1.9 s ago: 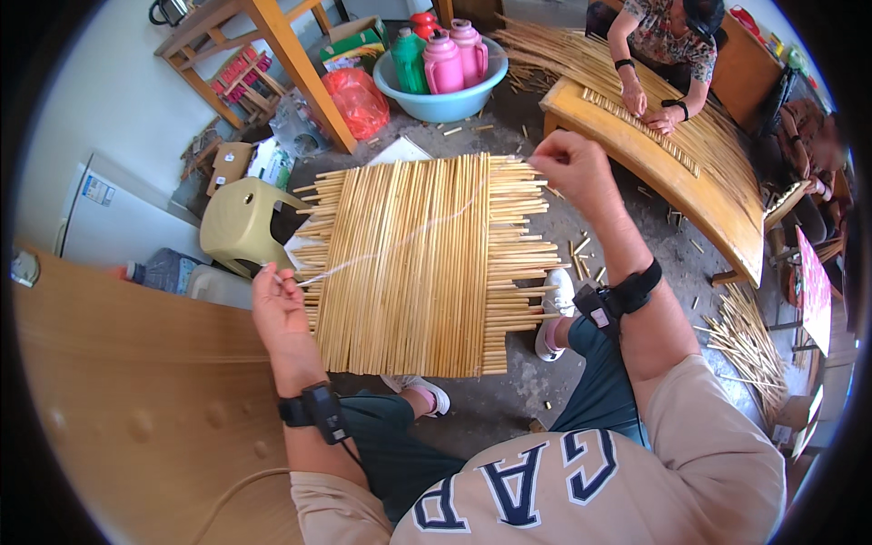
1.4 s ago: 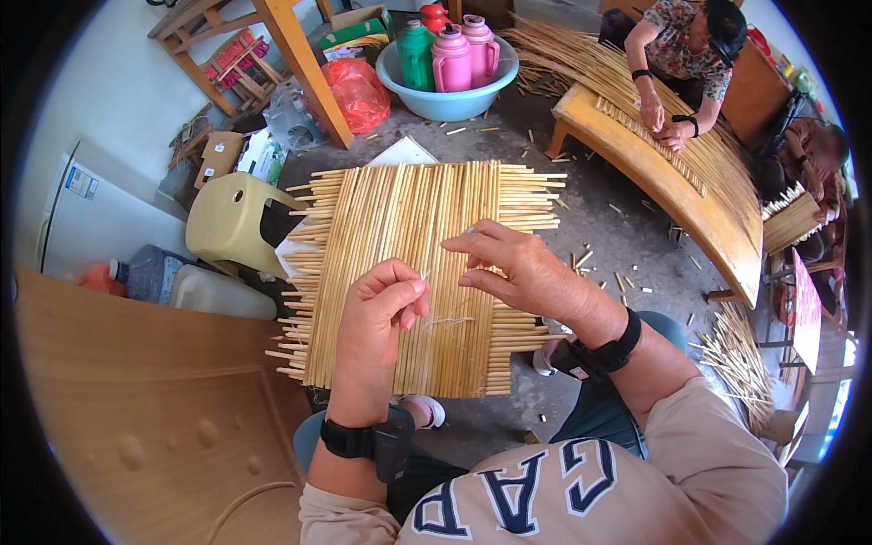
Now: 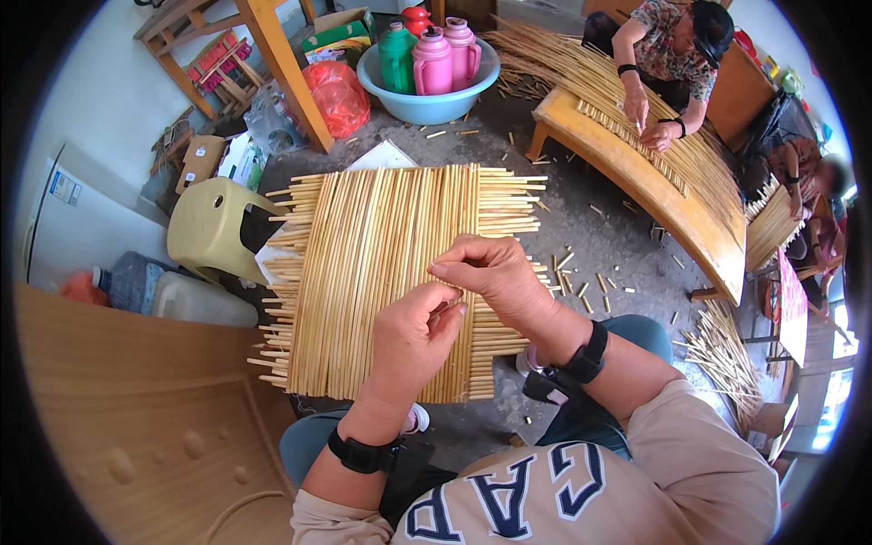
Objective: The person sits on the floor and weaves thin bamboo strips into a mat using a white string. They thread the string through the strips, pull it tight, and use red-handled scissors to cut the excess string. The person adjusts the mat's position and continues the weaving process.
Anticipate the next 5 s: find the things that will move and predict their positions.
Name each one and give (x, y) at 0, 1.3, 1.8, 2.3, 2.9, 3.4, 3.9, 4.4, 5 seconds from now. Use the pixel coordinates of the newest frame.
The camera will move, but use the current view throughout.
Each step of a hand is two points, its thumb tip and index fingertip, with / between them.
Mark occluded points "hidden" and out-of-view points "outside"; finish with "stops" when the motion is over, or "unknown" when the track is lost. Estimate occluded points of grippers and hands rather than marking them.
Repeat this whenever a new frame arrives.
white string: (456, 293) (437, 298) (431, 292) (439, 299) (433, 291) (438, 298) (351, 298) (344, 294) (377, 220)
left hand: (452, 303)/(448, 298) (430, 304)/(428, 307) (418, 303)/(415, 307) (445, 296)/(440, 267) (428, 294)/(428, 294) (433, 300)/(433, 297) (227, 277)/(238, 272) (154, 354)/(158, 352) (199, 322)/(205, 321)
right hand: (442, 269)/(442, 271) (449, 294)/(461, 284) (457, 275)/(464, 256) (451, 292)/(435, 268) (461, 281)/(450, 266) (452, 290)/(451, 280) (439, 306)/(434, 316) (530, 230)/(533, 240) (580, 122)/(578, 124)

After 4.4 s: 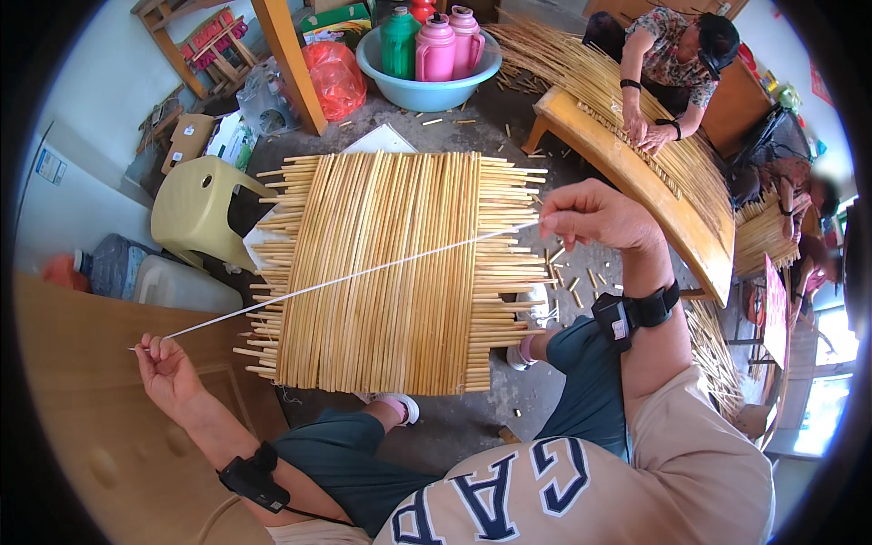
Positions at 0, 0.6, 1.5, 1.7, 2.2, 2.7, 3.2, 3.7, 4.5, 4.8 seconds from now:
white string: (347, 278) (388, 200) (621, 242) (558, 265) (517, 275) (488, 282) (467, 287) hidden hidden hidden
left hand: (135, 343)/(140, 341) (184, 308)/(190, 307) (365, 310)/(333, 284) (377, 279)/(341, 254) (385, 262)/(346, 239) (384, 257)/(350, 232) (389, 268)/(359, 240) (408, 251)/(390, 223) (327, 394)/(334, 394) (343, 383)/(353, 371)
right hand: (544, 219)/(546, 230) (597, 117)/(595, 118) (652, 147)/(647, 149) (537, 217)/(539, 218) (500, 299)/(506, 290) (472, 294)/(480, 285) (442, 257)/(445, 243) (431, 264)/(436, 255) (437, 245)/(439, 236) (452, 270)/(453, 260)

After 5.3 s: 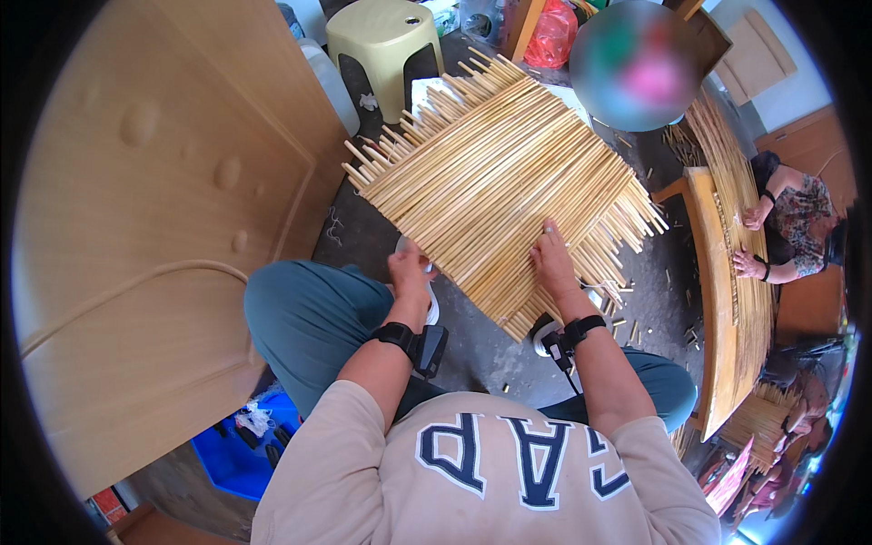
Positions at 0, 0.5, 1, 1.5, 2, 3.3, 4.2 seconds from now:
white string: hidden (555, 255) (553, 265) hidden hidden (548, 262) (564, 284)
left hand: (405, 241)/(407, 245) (406, 199)/(367, 199) (393, 210)/(372, 213) (446, 279)/(454, 279) (446, 278)/(452, 281) (444, 260)/(445, 262) (436, 256)/(439, 259)
right hand: (533, 250)/(538, 242) (510, 256)/(515, 249) (503, 261)/(509, 255) (517, 247)/(523, 244) (507, 251)/(513, 243) (494, 257)/(497, 252) (486, 255)/(490, 249)

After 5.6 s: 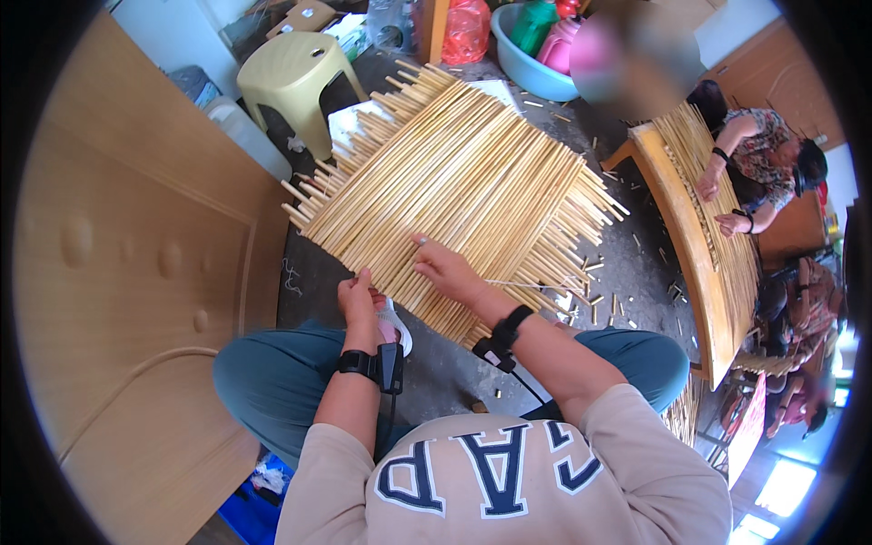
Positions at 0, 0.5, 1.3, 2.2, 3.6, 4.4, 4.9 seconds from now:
white string: (520, 285) (657, 256) (670, 273) (660, 257) (631, 232) (645, 246) (648, 246)
bamboo strip mat: (450, 200) (457, 202) (460, 198) (454, 175) (410, 76) outside (453, 142)
left hand: (366, 269)/(364, 279) (365, 256)/(352, 255) (346, 261)/(338, 254) (383, 253)/(384, 248) (375, 152)/(363, 147) (227, 48)/(233, 43) (363, 193)/(367, 185)
right hand: (417, 268)/(421, 262) (725, 222)/(718, 218) (748, 250)/(743, 251) (755, 274)/(750, 273) (661, 204)/(663, 207) (675, 192)/(676, 195) (709, 216)/(707, 218)

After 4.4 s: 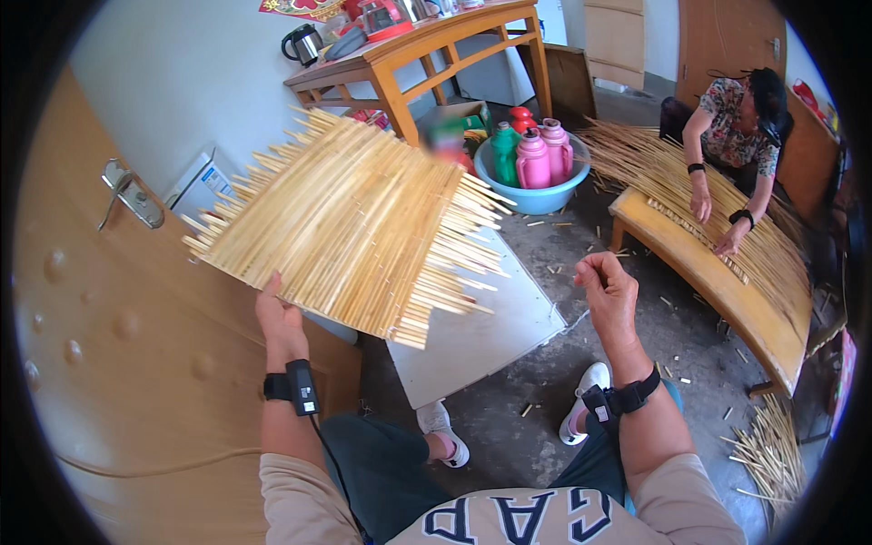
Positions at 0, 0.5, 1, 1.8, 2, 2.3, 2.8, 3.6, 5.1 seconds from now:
white string: (572, 323) (595, 314) (628, 342) (425, 284) (426, 263) (444, 269) (469, 270) (433, 299) (415, 318)
bamboo strip mat: (349, 222) (455, 292) (454, 297) stops
left hand: (275, 271)/(278, 265) (401, 345)/(404, 339) (398, 343)/(400, 337) (356, 340)/(355, 335) (363, 340)/(364, 333) (364, 340)/(366, 332) (367, 336)/(367, 327) (352, 333)/(352, 329) (359, 331)/(355, 325)
right hand: (583, 266)/(587, 267) (649, 257)/(649, 260) (696, 261)/(690, 261) (423, 140)/(430, 146) (393, 143)/(397, 149) (423, 204)/(428, 202) (500, 291)/(507, 289) (445, 334)/(447, 331) (496, 380)/(500, 374)

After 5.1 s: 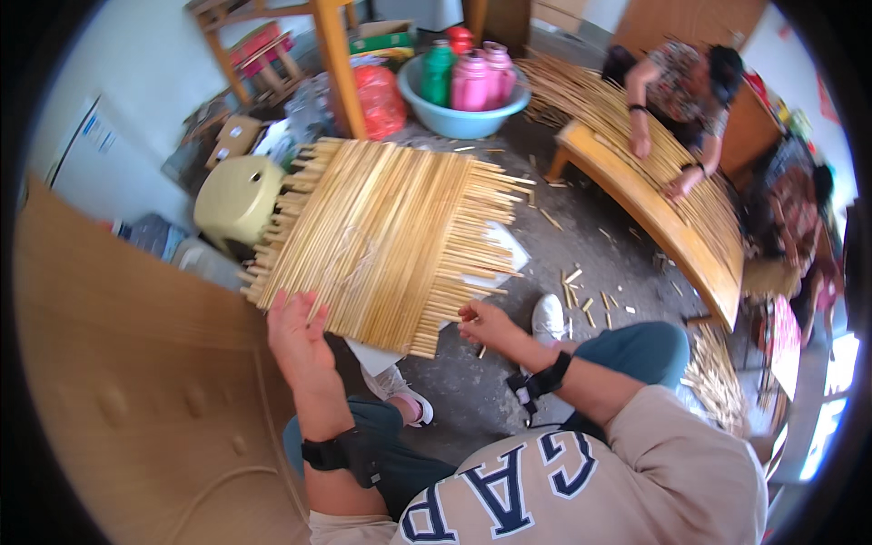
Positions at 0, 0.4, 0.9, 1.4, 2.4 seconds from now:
left hand: (295, 297)/(284, 288) (356, 274)/(345, 260) (324, 391)/(312, 378) (322, 404)/(316, 395) (332, 464)/(334, 442)
right hand: (460, 325)/(461, 317) (660, 216)/(648, 216) (654, 267)/(649, 263) (640, 320)/(640, 311) (650, 334)/(631, 322)

